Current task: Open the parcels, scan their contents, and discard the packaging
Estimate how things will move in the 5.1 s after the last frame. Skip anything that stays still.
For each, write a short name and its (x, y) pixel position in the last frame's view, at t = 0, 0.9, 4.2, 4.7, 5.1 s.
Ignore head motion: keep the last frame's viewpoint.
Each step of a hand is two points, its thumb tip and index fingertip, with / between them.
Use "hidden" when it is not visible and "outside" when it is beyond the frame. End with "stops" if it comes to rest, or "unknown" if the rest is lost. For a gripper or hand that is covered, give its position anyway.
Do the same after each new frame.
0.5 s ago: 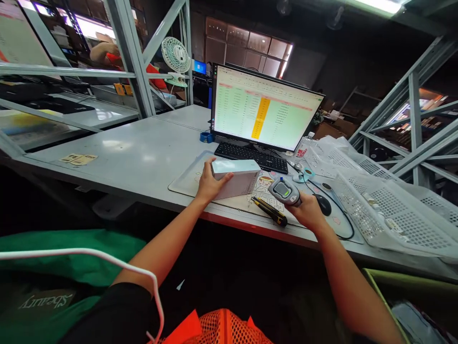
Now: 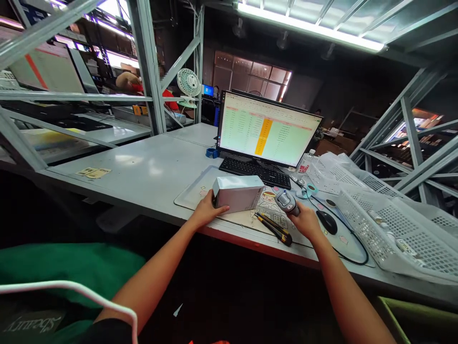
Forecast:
white product box: (238, 193) (227, 187) hidden hidden hidden
grey barcode scanner: (288, 203) (301, 208) (301, 208) (301, 208) (298, 201)
small taped cardboard parcel: hidden hidden outside (113, 192) (232, 187)
left hand: (229, 206)/(217, 188) (221, 201)/(208, 197) outside (84, 224)/(58, 196) (213, 189)/(217, 170)
right hand: (288, 213)/(289, 207) (265, 184)/(271, 178) unknown

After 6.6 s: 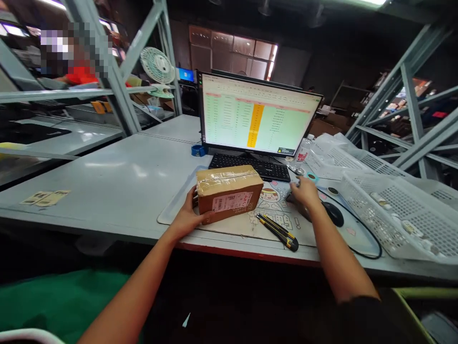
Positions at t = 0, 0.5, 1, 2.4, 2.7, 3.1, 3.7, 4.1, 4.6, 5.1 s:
grey barcode scanner: (295, 198) (310, 221) stops
yellow and black utility knife: (278, 232) (278, 232) (278, 232) (278, 232) (268, 222) (274, 185) (278, 201) (287, 208) (292, 211) (288, 212)
small taped cardboard parcel: (229, 193) (229, 193) (229, 195) (230, 197) (229, 197) (229, 199) (228, 201) (216, 197) (238, 204) (237, 205)
left hand: (215, 211)/(199, 185) (214, 211)/(199, 186) (212, 211)/(197, 185) (213, 214)/(201, 188) (213, 214)/(207, 193) (216, 213)/(211, 194) (216, 214)/(211, 196) (223, 224)/(182, 204) (219, 209)/(202, 179) (223, 216)/(218, 191)
right hand: (291, 183)/(296, 178) (273, 179)/(271, 174) (313, 193)/(310, 186) (325, 206)/(327, 199) (269, 227)/(268, 212) (269, 186)/(266, 179) (268, 200)/(262, 190) (278, 205)/(276, 194) (280, 206)/(277, 197) (275, 207)/(270, 197)

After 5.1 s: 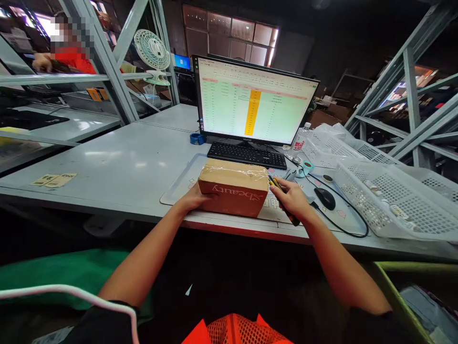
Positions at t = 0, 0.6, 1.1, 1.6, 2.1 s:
yellow and black utility knife: (281, 193) (225, 161) (307, 173) (295, 189) (285, 205)
left hand: (220, 197)/(216, 176) (218, 198)/(218, 177) (217, 200)/(217, 176) (228, 193)/(232, 177) (214, 191)/(224, 187)
right hand: (268, 187)/(265, 181) (230, 166)/(218, 163) (290, 186)/(286, 188) unknown

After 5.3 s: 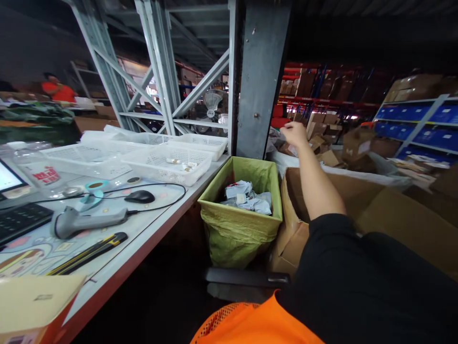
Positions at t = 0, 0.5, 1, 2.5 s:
grey barcode scanner: (82, 221) (82, 221) (82, 221) (34, 235)

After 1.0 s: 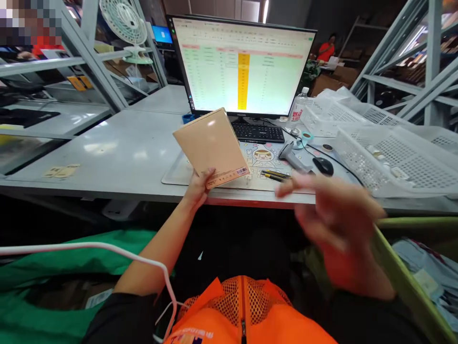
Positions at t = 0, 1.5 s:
grey barcode scanner: (293, 158) (280, 144)
peach product box: (212, 148) (227, 149)
left hand: (216, 166)/(212, 157) (226, 170)/(211, 158)

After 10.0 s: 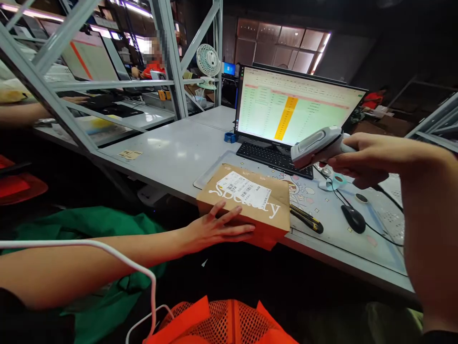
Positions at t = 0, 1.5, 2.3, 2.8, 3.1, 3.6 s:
grey barcode scanner: (318, 147) (316, 196) stops
yellow and black utility knife: (306, 219) (306, 219) (306, 219) (293, 194) (283, 183) (280, 202)
large cardboard parcel: (245, 203) (214, 168) (214, 171) (232, 174) stops
left hand: (221, 226)/(251, 235) (205, 162)/(205, 142) (204, 141)/(201, 139) (223, 144)/(225, 140) (226, 144)/(227, 142) (220, 144)/(220, 142)
right hand: (331, 155)/(344, 152) (300, 172)/(298, 167) (286, 175)/(285, 172) (284, 187)/(284, 183) (273, 175)/(271, 172) (272, 193)/(270, 187)

